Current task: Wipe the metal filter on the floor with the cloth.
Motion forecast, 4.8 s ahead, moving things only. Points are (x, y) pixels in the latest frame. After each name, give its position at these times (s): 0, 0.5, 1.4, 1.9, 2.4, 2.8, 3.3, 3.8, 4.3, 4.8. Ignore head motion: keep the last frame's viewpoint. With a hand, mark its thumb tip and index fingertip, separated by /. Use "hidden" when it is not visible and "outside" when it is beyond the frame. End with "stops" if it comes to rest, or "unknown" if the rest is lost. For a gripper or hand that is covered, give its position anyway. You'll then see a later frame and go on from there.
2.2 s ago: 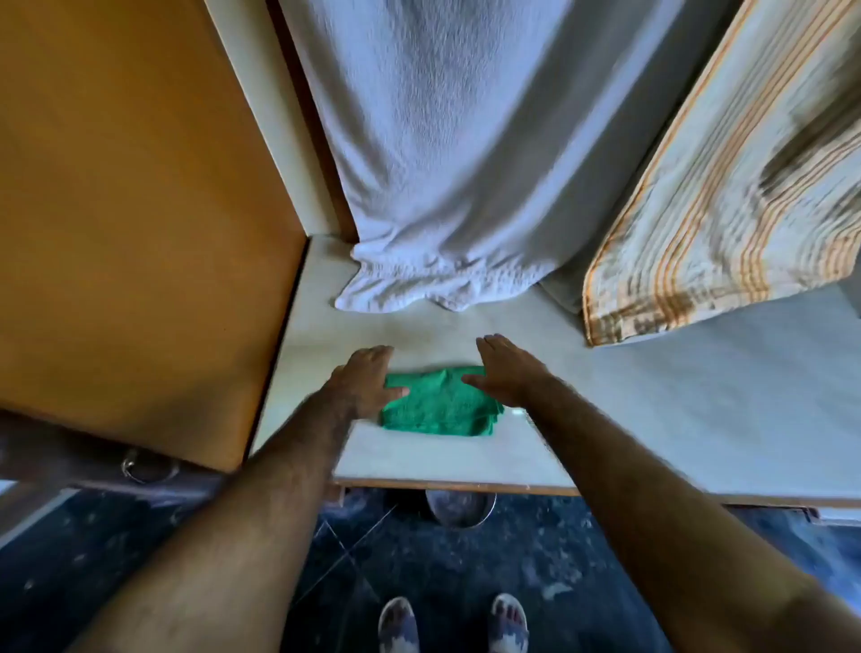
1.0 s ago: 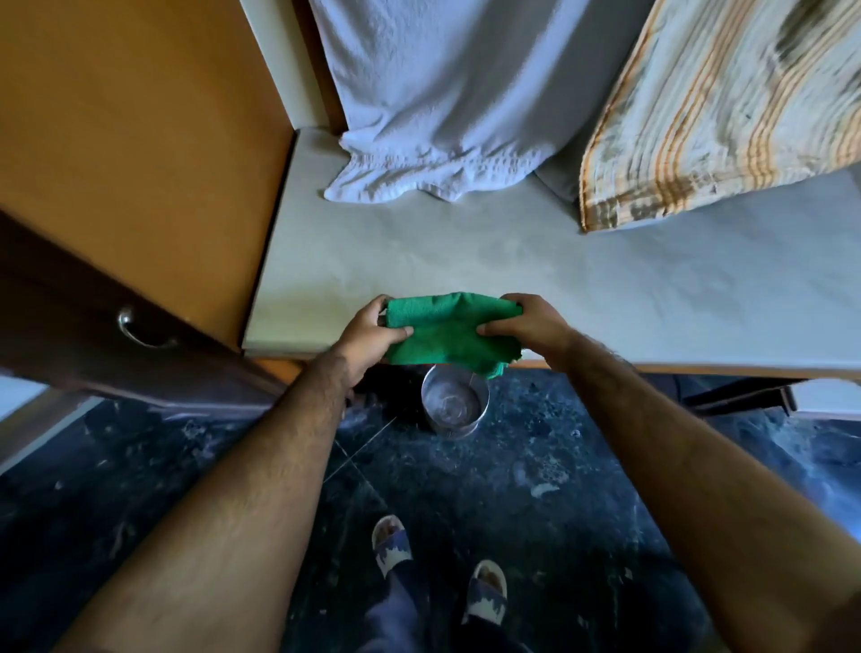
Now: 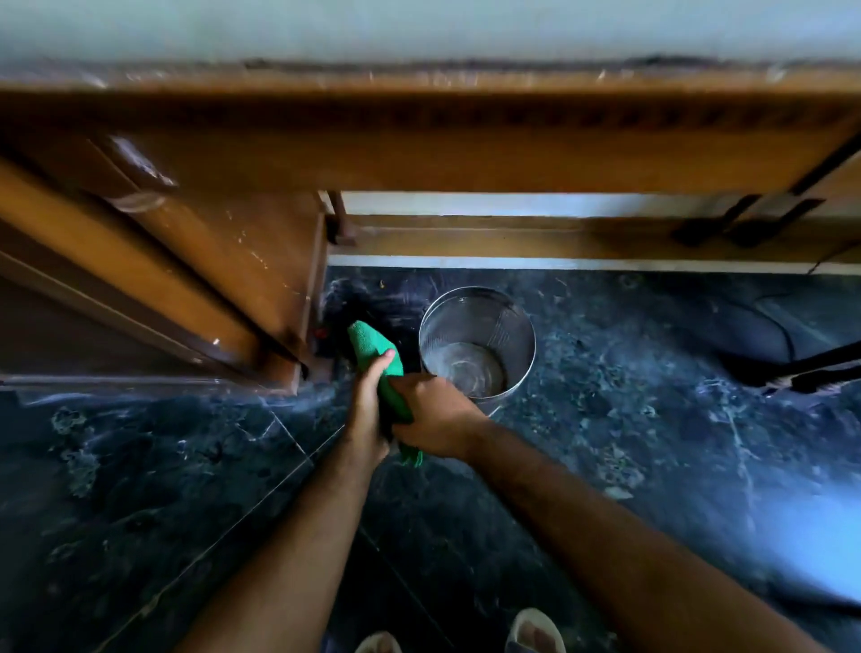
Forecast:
green cloth: (386, 381) (378, 378) (429, 392) (457, 395) (486, 355) (453, 358) (433, 391) (470, 367) (487, 334) (450, 350)
perforated metal filter basket: (476, 347) (474, 356) (482, 373) (504, 394) (469, 369) (471, 375) (481, 385) (483, 373) (470, 378) (470, 369)
left hand: (392, 355)/(404, 355) (378, 352)/(383, 353) (425, 344)/(420, 353) (463, 360)/(455, 359) (495, 345)/(478, 321) (463, 318)/(456, 334) (438, 359)/(428, 358) (481, 344)/(470, 327) (497, 300)/(492, 314) (458, 310)/(456, 325)
right hand: (396, 429)/(395, 405) (430, 384)/(439, 377) (494, 385)/(486, 369) (519, 362)/(523, 362) (508, 387)/(503, 371) (502, 371)/(496, 363) (515, 347)/(516, 354) (506, 349)/(505, 344) (503, 379)/(497, 365) (498, 366)/(497, 361)

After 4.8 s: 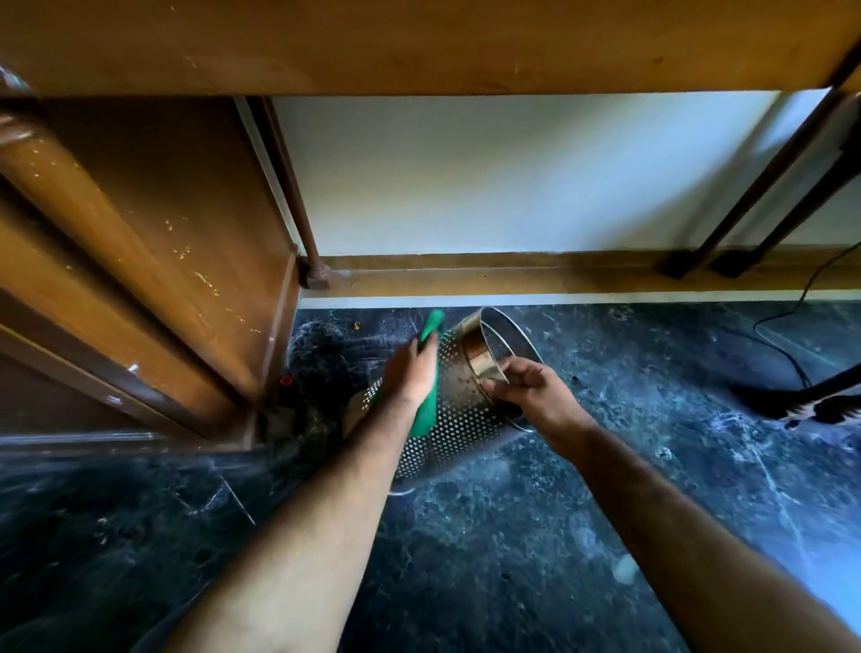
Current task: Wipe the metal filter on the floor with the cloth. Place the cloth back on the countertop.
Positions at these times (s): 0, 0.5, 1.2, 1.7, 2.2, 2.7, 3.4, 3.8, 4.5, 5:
green cloth: (429, 380) (397, 414) (396, 422) (439, 334) (359, 381) (371, 369) (385, 355) (423, 155) hidden hidden
perforated metal filter basket: (453, 401) (454, 404) (453, 418) (467, 402) (474, 370) (473, 334) stops
left hand: (437, 331)/(436, 351) (396, 370)/(386, 380) (396, 378)/(395, 392) (427, 286)/(434, 292) (325, 348)/(345, 358) (331, 345)/(376, 333) (314, 258)/(355, 311) (218, 84)/(278, 182) unknown
right hand: (486, 388)/(484, 381) (486, 377)/(484, 375) (471, 376)/(470, 374) (471, 373)/(465, 359) (454, 400)/(448, 393) (406, 452)/(391, 378) (431, 357)/(400, 331) (627, 24)/outside unknown

